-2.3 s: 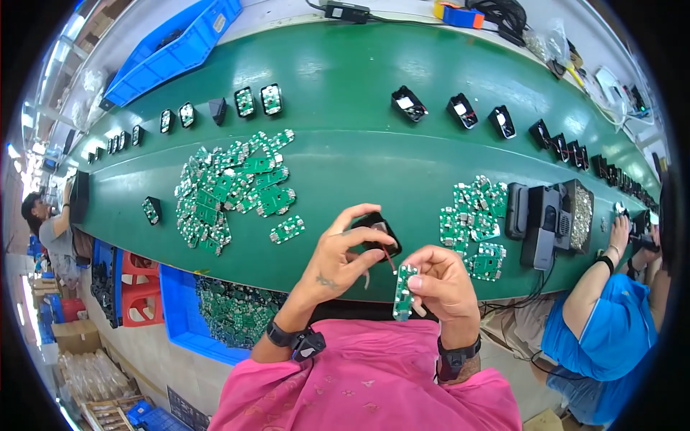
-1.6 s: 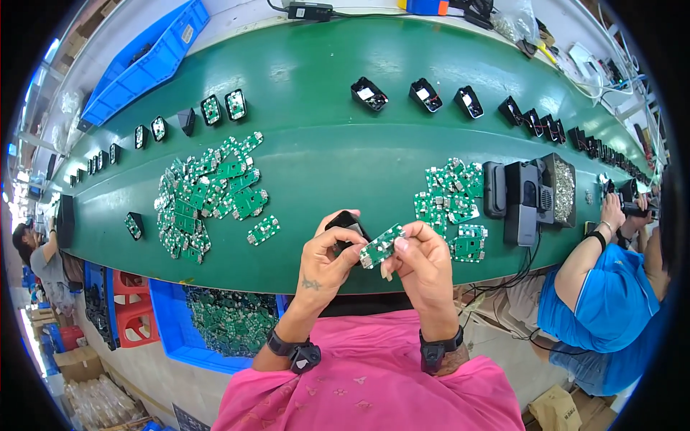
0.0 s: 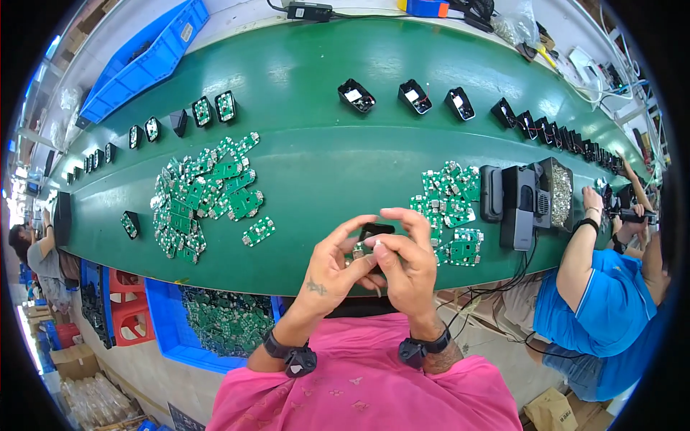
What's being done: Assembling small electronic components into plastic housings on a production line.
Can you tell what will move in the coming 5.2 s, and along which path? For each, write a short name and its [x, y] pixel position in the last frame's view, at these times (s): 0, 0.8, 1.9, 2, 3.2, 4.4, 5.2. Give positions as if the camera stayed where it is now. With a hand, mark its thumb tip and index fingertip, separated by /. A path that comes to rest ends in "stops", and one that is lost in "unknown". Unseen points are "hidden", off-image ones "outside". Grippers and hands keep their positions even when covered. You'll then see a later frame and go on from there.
black plastic housing: [375, 237] [355, 243] [343, 225] [347, 229] [344, 228] [212, 108] [222, 105]
green circuit board: [362, 251] [359, 254] [348, 238] [350, 242] [345, 229] [213, 107] [222, 103]
black plastic housing: [357, 97] [357, 97] [357, 97] [357, 97] [357, 97] [357, 97] [328, 89]
left hand: [376, 258]/[374, 220] [350, 266]/[366, 224] [344, 251]/[331, 208] [344, 254]/[333, 210] [338, 229]/[337, 204] [228, 98]/[226, 91] [332, 102]/[324, 78]
right hand: [376, 250]/[371, 242] [372, 266]/[379, 265] [354, 243]/[357, 237] [353, 244]/[350, 244] [361, 235]/[368, 233] [428, 256]/[456, 233] [434, 221]/[459, 196]

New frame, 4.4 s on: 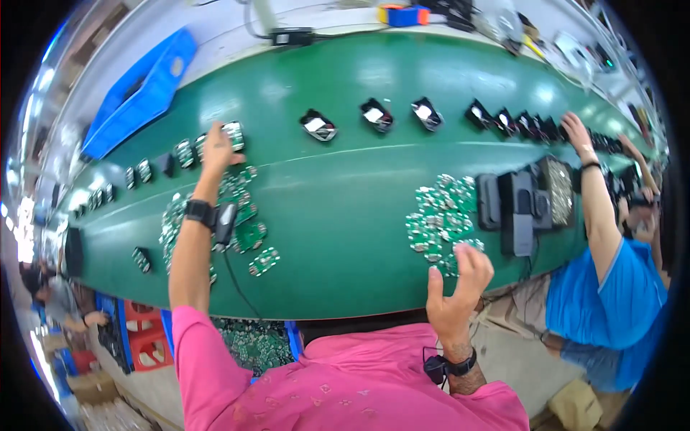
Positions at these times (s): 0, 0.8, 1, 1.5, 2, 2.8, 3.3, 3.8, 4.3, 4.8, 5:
black plastic housing: [318, 126] [325, 122] [334, 166] [354, 240] [357, 241] [378, 243] [363, 229] [369, 238] [370, 240] [352, 236] [358, 243]
green circuit board: hidden [435, 185] [435, 185] [427, 192] [367, 252] [360, 258] [367, 243] [367, 255] [367, 258] [354, 242] [363, 251]
left hand: [246, 125]/[243, 118] [344, 129]/[335, 107] [352, 175]/[347, 150] [360, 249]/[369, 247] [362, 259]/[366, 244] [373, 261]/[365, 224] [359, 255]/[351, 222] [361, 264]/[359, 228] [360, 265]/[369, 234] [353, 252]/[346, 220] [360, 264]/[353, 225]
right hand: [438, 273]/[463, 250] [443, 239]/[466, 214] [439, 198]/[450, 175] [429, 190]/[440, 181] [376, 244]/[384, 240] [367, 257]/[366, 247] [374, 256]/[379, 253] [378, 266]/[383, 264] [379, 262]/[384, 261] [374, 243]/[382, 235] [370, 253]/[377, 250]

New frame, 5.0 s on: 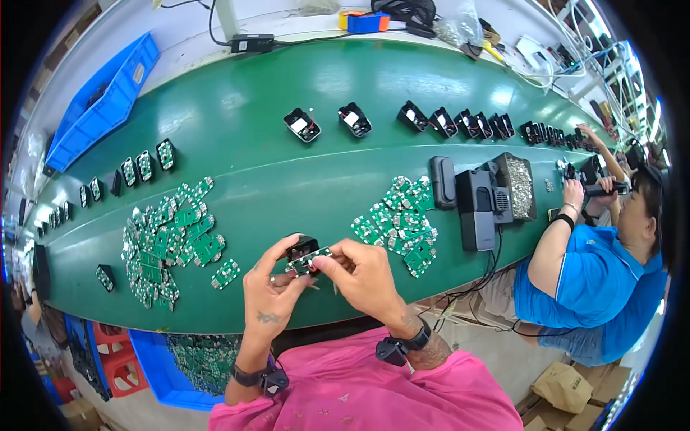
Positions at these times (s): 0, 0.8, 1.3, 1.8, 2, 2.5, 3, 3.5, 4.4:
black plastic housing: [303, 253] [319, 257] [309, 262] [264, 229] [197, 152] [174, 154] stops
green circuit board: [309, 261] [322, 267] [312, 261] [266, 227] [199, 150] [173, 152] stops
black plastic housing: [302, 125] [302, 125] [302, 125] [302, 125] [302, 125] [302, 125] [278, 174] [259, 245] [293, 260]
green circuit board: [367, 231] [367, 231] [367, 231] [367, 231] [367, 231] [367, 231] [313, 305] [313, 315] [317, 273]
left hand: [308, 275]/[295, 235] [306, 268]/[309, 232] [312, 256]/[309, 236] [265, 210]/[267, 194] [200, 146]/[201, 135] [292, 140]/[273, 103] [298, 185]/[301, 176] [278, 245]/[285, 244] [308, 277]/[314, 264]
right hand: [317, 263]/[324, 258] [330, 268]/[336, 274] [328, 257]/[331, 242] [305, 250]/[308, 220] [302, 286]/[301, 264] [317, 281]/[319, 265] [322, 321]/[321, 294] [331, 319]/[315, 305] [332, 268]/[333, 248]

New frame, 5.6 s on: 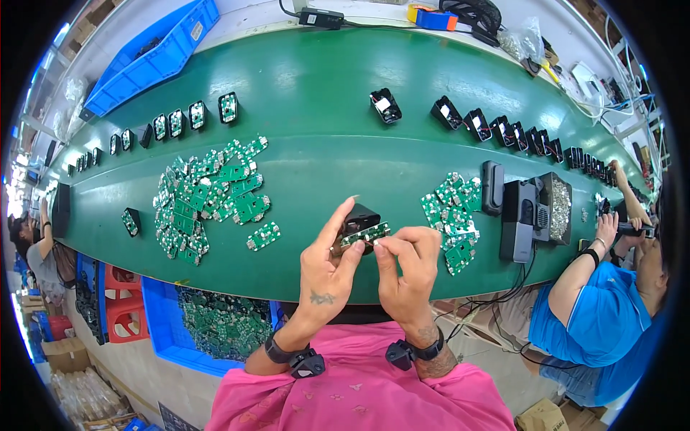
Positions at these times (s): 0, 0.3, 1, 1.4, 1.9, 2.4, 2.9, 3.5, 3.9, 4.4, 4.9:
black plastic housing: [360, 224] [362, 227] [350, 230] [353, 233] [343, 231] [362, 233] [365, 231] [358, 225] [363, 227] [363, 232] [346, 215]
green circuit board: [364, 236] [363, 242] [353, 239] [358, 247] [348, 246] [362, 245] [365, 234] [389, 237] [367, 246] [364, 233] [347, 214]
left hand: [360, 244]/[351, 199] [355, 251]/[354, 201] [344, 247]/[341, 208] [357, 259]/[348, 214] [346, 243]/[349, 213] [343, 251]/[356, 211] [360, 235]/[359, 208] [359, 243]/[352, 201] [351, 242]/[360, 205] [359, 233]/[358, 209] [341, 209]/[341, 192]
right hand: [378, 247]/[383, 244] [374, 253]/[380, 250] [365, 246]/[370, 243] [364, 253]/[368, 247] [357, 257]/[361, 267] [367, 246]/[373, 256] [372, 236]/[381, 226] [396, 237]/[392, 240] [377, 244]/[380, 251] [375, 231]/[381, 228] [357, 220]/[359, 193]

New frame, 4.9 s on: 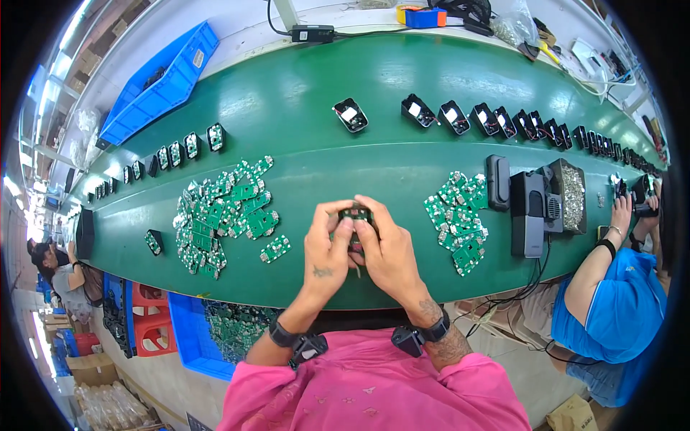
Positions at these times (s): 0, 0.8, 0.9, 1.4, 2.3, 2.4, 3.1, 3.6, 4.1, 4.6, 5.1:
black plastic housing: [355, 223] [248, 126] stops
green circuit board: [355, 222] [247, 124] stops
black plastic housing: [349, 115] [349, 115] [363, 110] [443, 180] [383, 237] [383, 237] [364, 224] [358, 233] [355, 239] [366, 232] [375, 236]
green circuit board: hidden hidden hidden hidden [440, 179] [439, 179] [398, 235] [407, 233] [392, 240] [392, 247] [382, 248]
left hand: [346, 218]/[346, 202] [362, 150]/[326, 110] [363, 144]/[329, 105] [397, 230]/[398, 180] [381, 244]/[384, 248] [381, 244]/[385, 249] [383, 245]/[382, 236] [380, 248]/[378, 243] [385, 250]/[384, 243] [382, 254]/[381, 219] [385, 253]/[382, 224]
right hand: [362, 227]/[363, 201] [455, 198]/[472, 178] [449, 200]/[467, 178] [396, 208]/[402, 205] [449, 180]/[458, 162] [449, 183]/[456, 163] [404, 237]/[401, 224] [407, 252]/[409, 228] [402, 252]/[406, 230] [395, 261]/[399, 237] [388, 252]/[385, 242]

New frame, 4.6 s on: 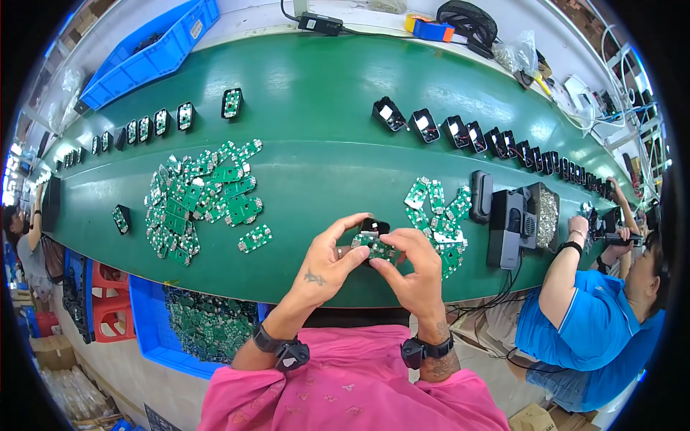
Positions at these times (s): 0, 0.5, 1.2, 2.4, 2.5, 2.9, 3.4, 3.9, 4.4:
black plastic housing: [373, 232] [375, 237] [366, 233] [364, 234] [361, 234] [352, 238] [338, 229] [322, 219] [305, 211]
green circuit board: [376, 248] [366, 247] [370, 240] [370, 250] [367, 248] [356, 254] [339, 246] [322, 235] [310, 224]
left hand: [366, 254]/[367, 219] [368, 253]/[367, 224] [363, 248]/[351, 208] [358, 258]/[360, 217] [356, 258]/[357, 220] [343, 260]/[331, 218] [328, 253]/[317, 209] [311, 242]/[303, 197] [305, 232]/[294, 195]
right hand: [378, 262]/[385, 238] [373, 253]/[371, 242] [380, 257]/[381, 253] [372, 260]/[377, 262] [368, 261]/[373, 261] [367, 265]/[368, 266] [350, 258]/[351, 258] [334, 245]/[335, 245] [318, 232]/[318, 230]

